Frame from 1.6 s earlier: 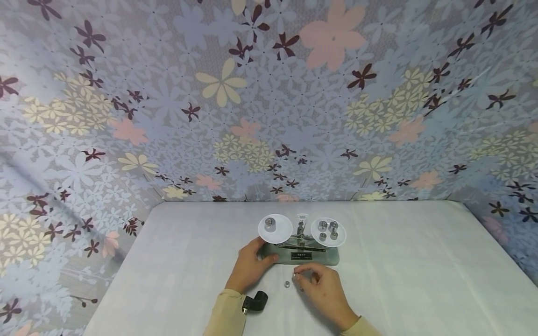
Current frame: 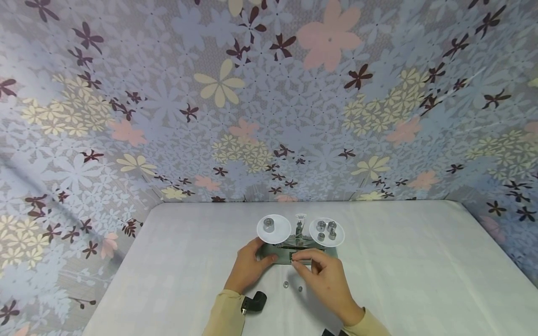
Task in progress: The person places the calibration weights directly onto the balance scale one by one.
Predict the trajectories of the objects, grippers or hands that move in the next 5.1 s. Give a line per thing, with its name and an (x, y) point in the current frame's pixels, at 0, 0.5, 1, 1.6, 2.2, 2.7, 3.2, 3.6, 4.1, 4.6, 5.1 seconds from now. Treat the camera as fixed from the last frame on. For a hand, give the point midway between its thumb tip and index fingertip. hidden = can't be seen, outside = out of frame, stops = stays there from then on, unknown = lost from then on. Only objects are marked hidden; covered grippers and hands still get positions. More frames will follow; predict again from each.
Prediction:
small steel calibration weight: (293, 264) (288, 253) (286, 243) (282, 234) (280, 229) stops
right hand: (298, 259) (294, 251) (291, 241) (288, 233) (286, 228) (285, 225) stops

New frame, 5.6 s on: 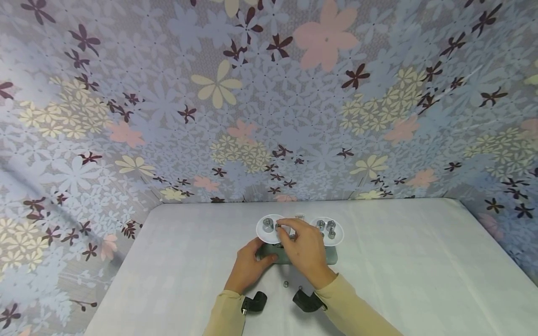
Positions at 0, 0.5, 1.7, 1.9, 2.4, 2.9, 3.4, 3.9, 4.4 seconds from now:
right hand: (284, 225) (287, 236) (287, 268) (287, 270) (288, 271) (287, 276) (288, 281) stops

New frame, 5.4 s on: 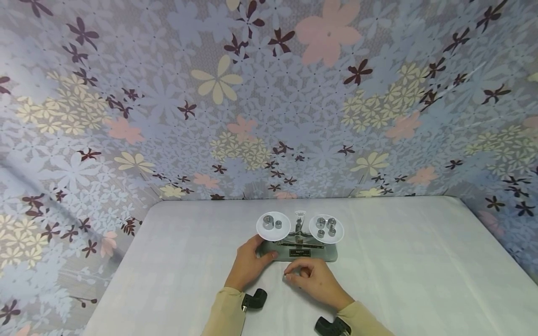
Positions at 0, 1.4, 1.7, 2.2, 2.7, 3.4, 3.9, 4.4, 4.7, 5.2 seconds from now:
small steel calibration weight: (285, 277) (279, 265) (276, 259) (273, 250) (273, 241) (272, 235) stops
right hand: (291, 273) (285, 262) (283, 255) (279, 247) (280, 240) (279, 232) (276, 231) stops

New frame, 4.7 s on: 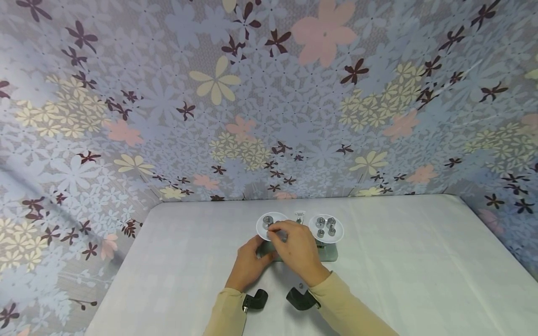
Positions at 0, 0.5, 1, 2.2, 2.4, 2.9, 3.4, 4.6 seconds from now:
right hand: (275, 230) (275, 229) (279, 231) (291, 264) (294, 269) (301, 277) (306, 285) (306, 284)

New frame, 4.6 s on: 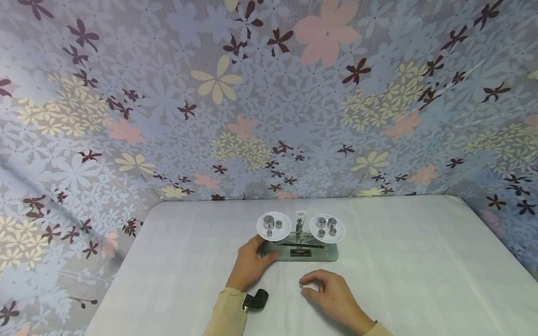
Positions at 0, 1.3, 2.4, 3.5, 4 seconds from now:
tiny steel calibration weight: (301, 286) (300, 287) (291, 278) (287, 259) (285, 250)
right hand: (306, 284) (306, 285) (298, 275) (293, 256) (291, 247)

